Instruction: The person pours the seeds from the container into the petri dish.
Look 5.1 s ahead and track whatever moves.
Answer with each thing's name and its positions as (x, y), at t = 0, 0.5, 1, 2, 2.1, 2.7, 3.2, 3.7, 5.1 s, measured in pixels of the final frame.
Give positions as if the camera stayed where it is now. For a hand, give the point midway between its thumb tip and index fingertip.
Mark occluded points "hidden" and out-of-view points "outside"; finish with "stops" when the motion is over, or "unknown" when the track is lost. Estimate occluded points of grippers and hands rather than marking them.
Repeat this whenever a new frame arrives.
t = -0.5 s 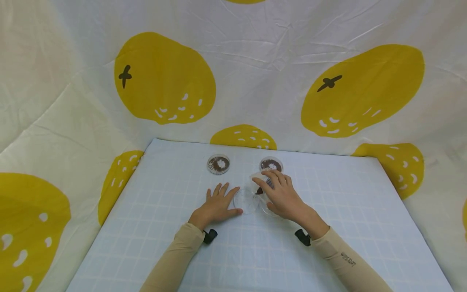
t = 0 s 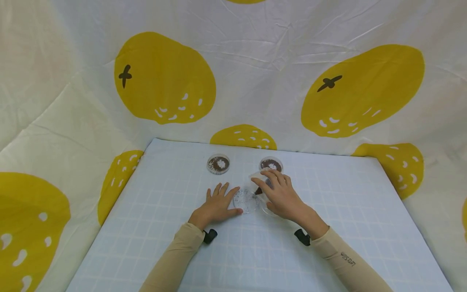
clear plastic seed container: (263, 185) (262, 185) (261, 184) (261, 184) (261, 184) (261, 183) (260, 182) (263, 186) (279, 181)
right hand: (259, 192) (259, 192) (259, 192) (259, 192) (259, 192) (258, 192) (258, 193) (260, 193) (288, 181)

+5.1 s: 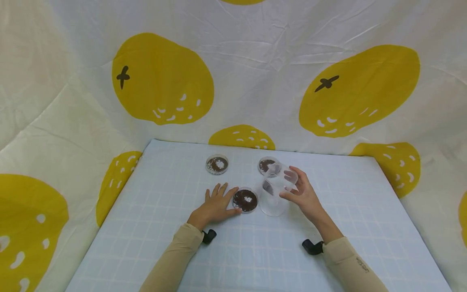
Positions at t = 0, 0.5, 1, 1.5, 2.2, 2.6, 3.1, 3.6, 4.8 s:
clear plastic seed container: (277, 181) (287, 178) (302, 175) (318, 172) (322, 175) stops
right hand: (286, 181) (295, 179) (311, 176) (326, 173) (330, 175) (328, 176) (330, 171) (315, 167) (281, 200)

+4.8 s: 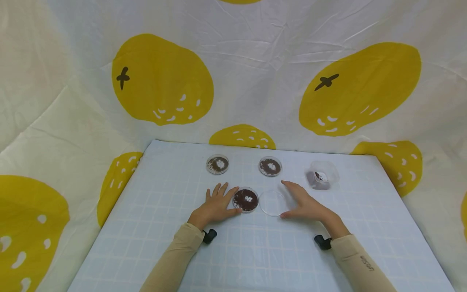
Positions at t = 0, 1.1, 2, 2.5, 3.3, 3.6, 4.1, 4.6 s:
clear petri dish lid: (273, 202) (273, 202) (274, 200) (272, 197) (263, 195) (257, 196) (250, 197) (245, 198)
right hand: (282, 199) (277, 205) (275, 200) (271, 196) (258, 195) (252, 195) (247, 196) (242, 197)

